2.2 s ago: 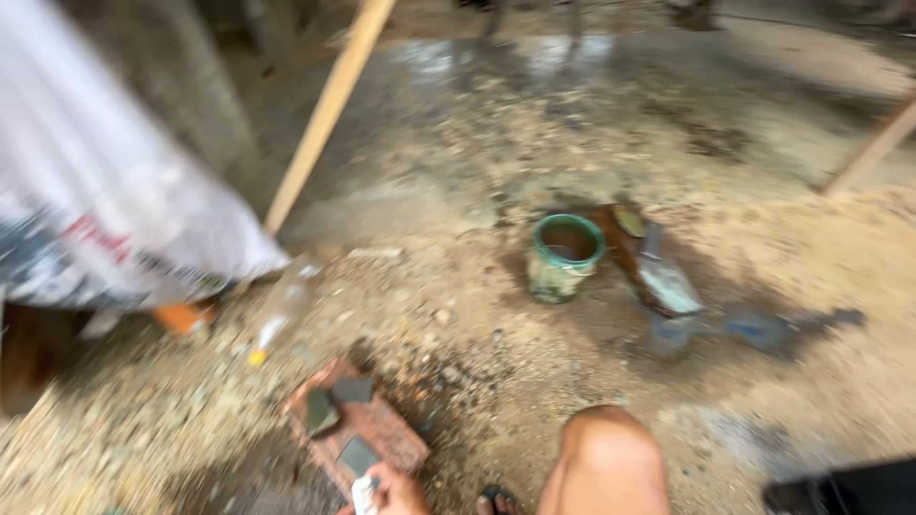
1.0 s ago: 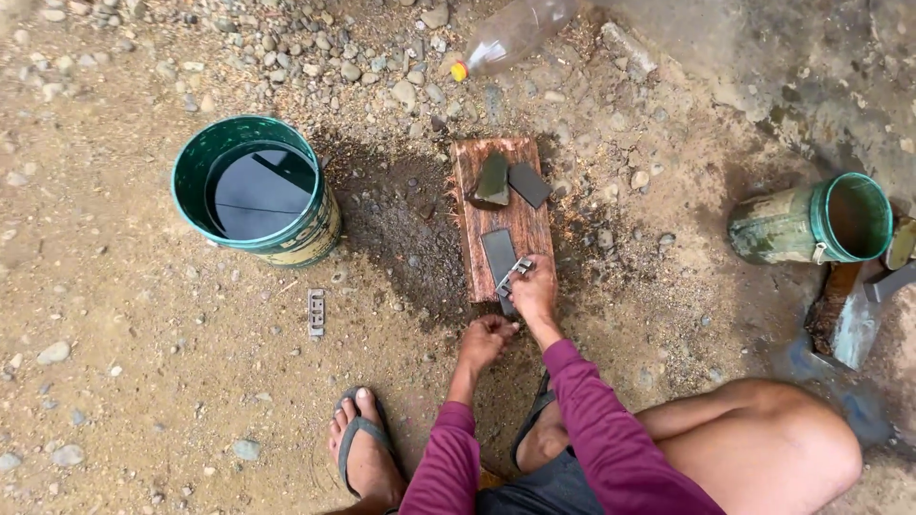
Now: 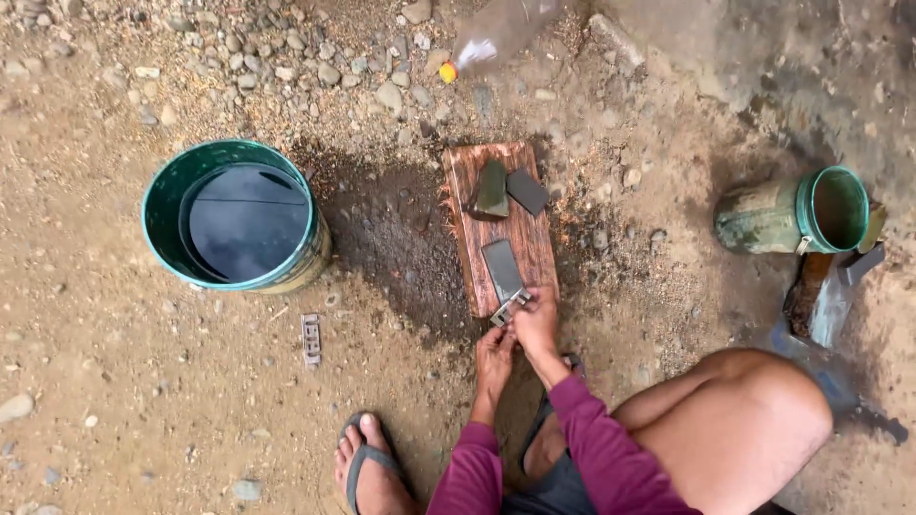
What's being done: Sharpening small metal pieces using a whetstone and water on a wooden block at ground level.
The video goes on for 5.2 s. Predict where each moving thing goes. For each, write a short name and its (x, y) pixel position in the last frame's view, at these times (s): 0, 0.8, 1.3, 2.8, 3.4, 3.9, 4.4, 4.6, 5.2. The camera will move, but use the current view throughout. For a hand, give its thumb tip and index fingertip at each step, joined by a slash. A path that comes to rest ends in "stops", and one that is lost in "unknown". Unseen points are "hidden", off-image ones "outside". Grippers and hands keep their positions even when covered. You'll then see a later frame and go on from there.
small slotted metal blade: (511, 306) (511, 278) (499, 287) (501, 265) (505, 267) (505, 271) (501, 246) (498, 276) (495, 267)
right hand: (514, 284)/(522, 271) (510, 295)/(517, 284) (501, 279)/(510, 264) (502, 260)/(511, 248) (506, 260)/(515, 246) (506, 256)/(515, 245) (499, 266)/(508, 252) stops

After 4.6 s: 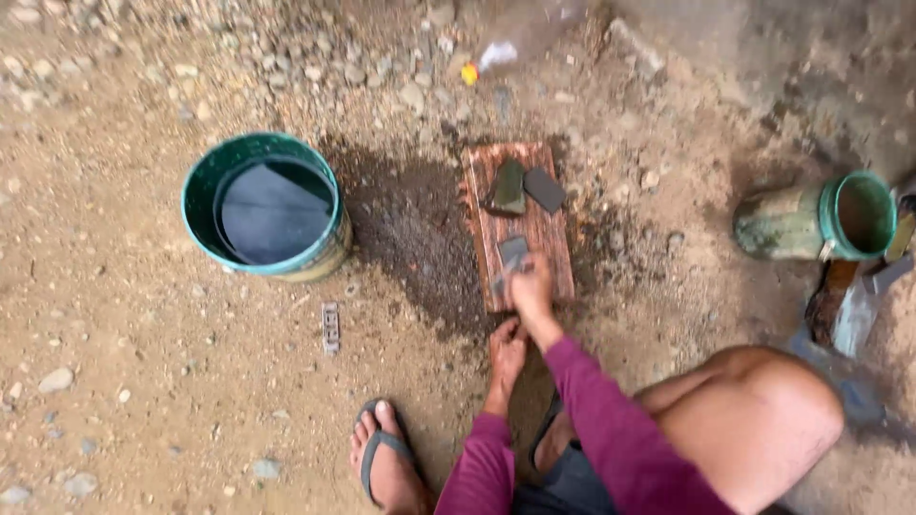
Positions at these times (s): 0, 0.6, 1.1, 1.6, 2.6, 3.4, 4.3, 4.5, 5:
small slotted metal blade: (511, 273) (508, 264) (517, 278) (525, 244) (515, 273) (514, 248) (521, 239) (518, 228) (536, 217)
left hand: (525, 322)/(528, 322) (528, 323)/(532, 321) (527, 315)/(531, 314) (527, 326)/(532, 325) (528, 310)/(531, 309) (527, 318)/(530, 317) (525, 315)/(527, 314) (524, 318)/(526, 316) (498, 304)/(493, 308)
right hand: (509, 264)/(521, 247) (509, 260)/(518, 250) (518, 260)/(529, 246) (521, 264)/(528, 252) (521, 252)/(531, 240) (511, 257)/(522, 241) (515, 256)/(526, 244) (518, 254)/(527, 242) (537, 214)/(547, 204)

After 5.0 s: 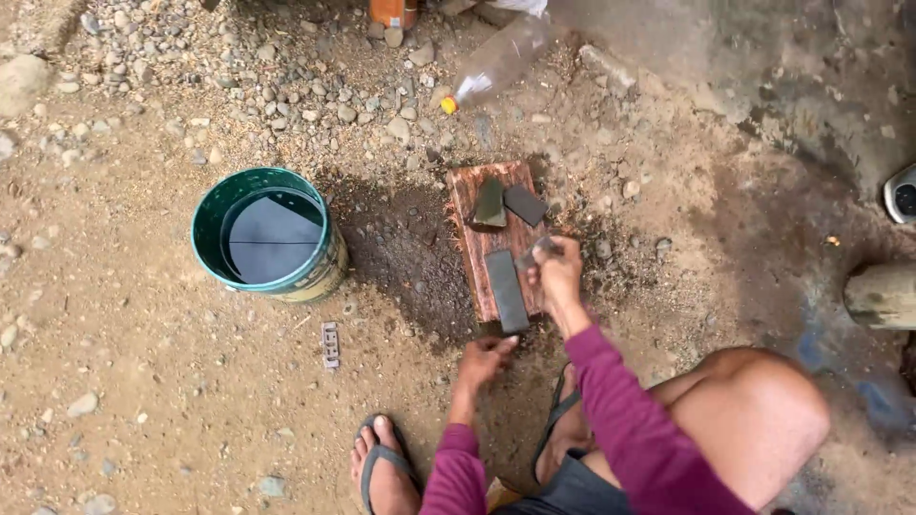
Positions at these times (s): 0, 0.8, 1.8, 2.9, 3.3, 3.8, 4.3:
small slotted metal blade: (537, 252) (627, 340) (561, 351) (550, 362) (545, 342) (540, 312) (596, 336)
left hand: (509, 338)/(505, 341) (612, 385)/(609, 356) (561, 333)/(557, 337) (533, 335)/(534, 317) (526, 348)/(527, 324) (529, 333)/(526, 323) (588, 367)/(590, 335)
right hand: (537, 249)/(547, 238) (642, 333)/(645, 295) (574, 343)/(564, 305) (562, 350)/(556, 294) (553, 346)/(535, 310) (580, 297)/(549, 315) (627, 327)/(604, 318)

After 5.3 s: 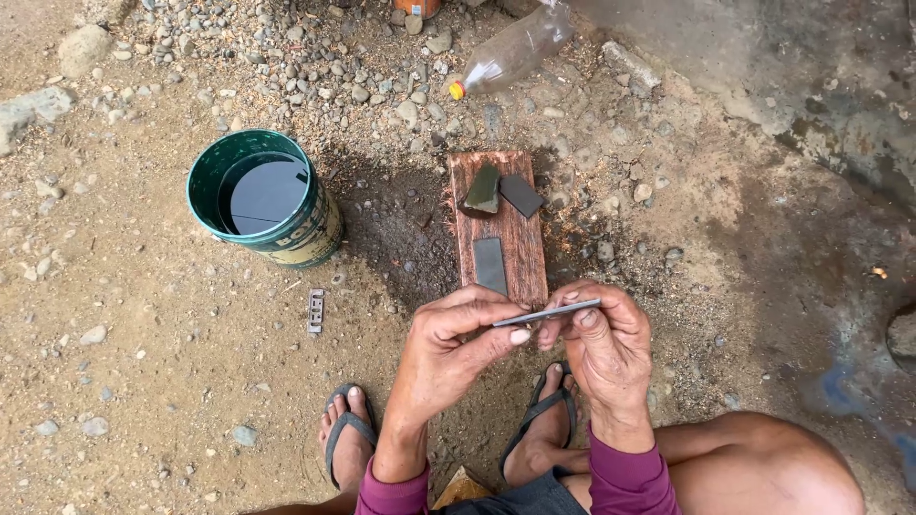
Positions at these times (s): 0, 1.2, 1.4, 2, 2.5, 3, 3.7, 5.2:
small slotted metal blade: (547, 313) (558, 285) (551, 288) (418, 261) (424, 279) (512, 264) (478, 292) (525, 292)
short flat dark whetstone: (521, 196) (521, 196) (521, 196) (524, 199) (495, 279) (493, 278) (493, 278) (507, 293)
left hand: (521, 340)/(525, 306) (529, 321)/(534, 293) (526, 318)/(528, 290) (411, 273)/(409, 265) (436, 282)/(437, 274) (399, 210)/(392, 217) (456, 235)/(461, 241) (495, 289)/(495, 265)
right hand: (590, 318)/(578, 298) (567, 292)/(615, 257) (566, 285)/(615, 252) (527, 219)/(534, 191) (492, 290)/(510, 265) (494, 273)/(494, 262) (477, 278)/(470, 274) (516, 299)/(542, 269)

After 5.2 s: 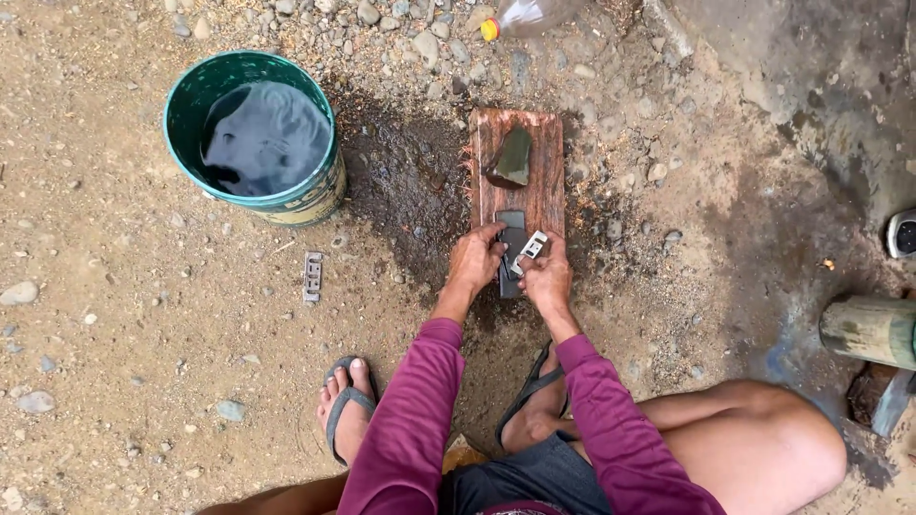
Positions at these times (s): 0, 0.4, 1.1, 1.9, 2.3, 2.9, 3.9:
small slotted metal blade: (528, 253) (528, 251) (526, 258) (532, 250) (528, 277) (527, 273) (532, 248)

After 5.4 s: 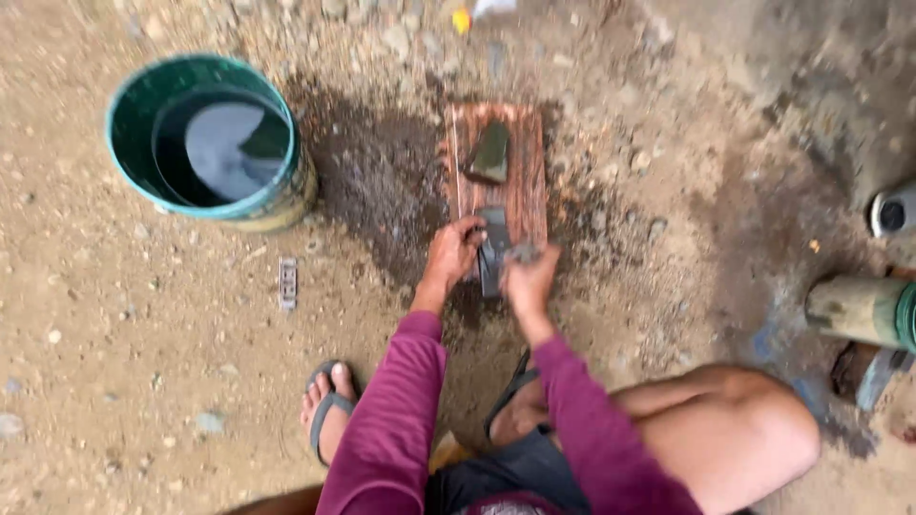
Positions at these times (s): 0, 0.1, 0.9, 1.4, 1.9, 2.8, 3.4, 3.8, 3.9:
small slotted metal blade: (521, 255) (533, 226) (508, 258) (517, 260) (526, 227) (528, 226) (530, 211) (510, 251) (500, 273)
left hand: (481, 233)/(482, 220) (482, 244)/(482, 231) (483, 234)/(484, 219) (483, 240)/(487, 225) (485, 250)/(486, 237) (488, 249)/(491, 235) (485, 248)/(488, 234) (486, 239)/(486, 226) (487, 238)/(487, 225)
right hand: (511, 247)/(537, 232) (514, 251)/(537, 238) (503, 254)/(524, 230) (508, 251)/(530, 226) (514, 253)/(535, 232) (511, 254)/(535, 227) (519, 231)/(539, 211) (509, 252)/(522, 238) (505, 266)/(517, 252)

